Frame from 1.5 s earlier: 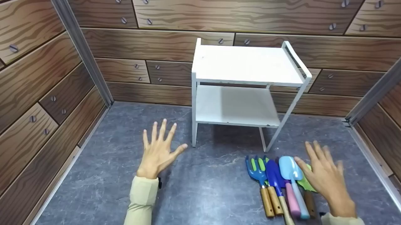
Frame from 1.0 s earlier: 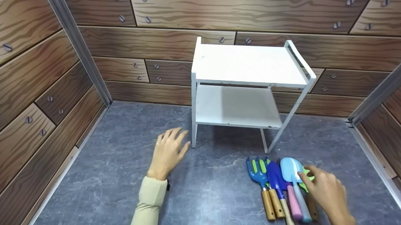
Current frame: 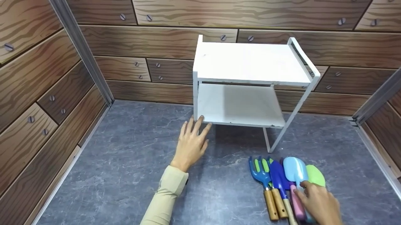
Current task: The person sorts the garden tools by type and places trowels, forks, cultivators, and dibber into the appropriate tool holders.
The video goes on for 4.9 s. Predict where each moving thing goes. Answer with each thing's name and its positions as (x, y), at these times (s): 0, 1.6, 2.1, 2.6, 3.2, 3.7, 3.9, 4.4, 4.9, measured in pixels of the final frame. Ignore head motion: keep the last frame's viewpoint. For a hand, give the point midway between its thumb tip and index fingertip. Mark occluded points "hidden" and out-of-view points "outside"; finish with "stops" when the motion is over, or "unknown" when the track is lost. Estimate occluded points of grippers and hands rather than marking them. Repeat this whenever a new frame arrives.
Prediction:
light blue plastic shovel: (299, 182) (298, 183) (299, 181) (303, 176) (299, 167) (294, 162) (292, 161) (290, 158) (288, 156)
right hand: (299, 187) (306, 193) (308, 188) (309, 188) (308, 179) (303, 175) (303, 175) (301, 172) (297, 169)

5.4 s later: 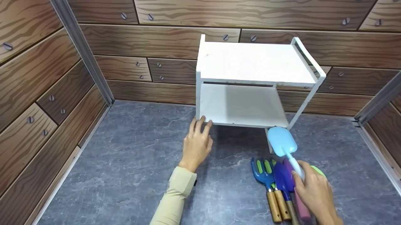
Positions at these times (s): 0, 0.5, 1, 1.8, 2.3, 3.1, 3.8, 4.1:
light blue plastic shovel: (288, 154) (285, 152) (279, 149) (268, 145) (260, 140) (248, 136) (240, 130) (238, 128)
right hand: (299, 168) (295, 165) (289, 162) (278, 158) (271, 153) (259, 148) (255, 146) (252, 143)

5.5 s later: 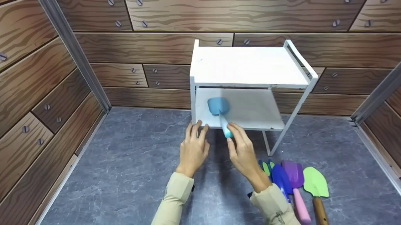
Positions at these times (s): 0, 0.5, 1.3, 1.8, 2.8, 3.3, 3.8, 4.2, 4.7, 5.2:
light blue plastic shovel: (221, 115) (216, 107) (211, 102) stops
right hand: (232, 134) (221, 126) (213, 122) (219, 122) (246, 133) (253, 138) (259, 142) (262, 147) (269, 151) (276, 156)

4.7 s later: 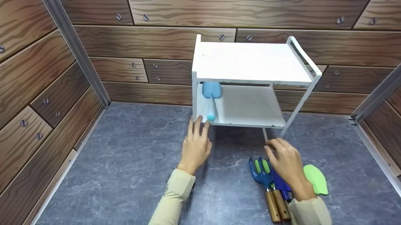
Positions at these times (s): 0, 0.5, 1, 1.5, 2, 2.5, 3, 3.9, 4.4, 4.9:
right hand: (270, 148) (276, 153) (280, 158) (282, 163) (285, 170) (287, 177) (287, 186) (290, 200) stops

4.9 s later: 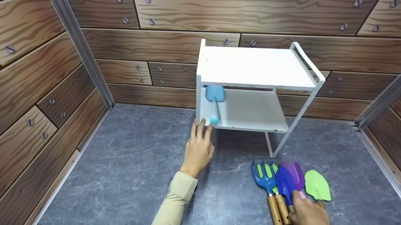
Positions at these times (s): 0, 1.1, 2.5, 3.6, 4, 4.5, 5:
dark blue trowel with pale wooden handle: (289, 197) (292, 189) (292, 180) (289, 173) (290, 171) (288, 168) (284, 163)
right hand: (294, 207) (302, 198) (300, 187) (297, 179) (297, 178) (296, 175) (292, 170)

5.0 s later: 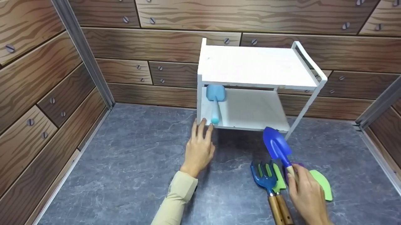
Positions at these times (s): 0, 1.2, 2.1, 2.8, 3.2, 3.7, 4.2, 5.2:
dark blue trowel with pale wooden handle: (286, 162) (275, 152) (267, 142) (258, 131) (253, 123) (247, 113) (246, 108) (246, 107)
right hand: (293, 170) (286, 166) (280, 160) (272, 152) (268, 145) (259, 136) (255, 129) (263, 138)

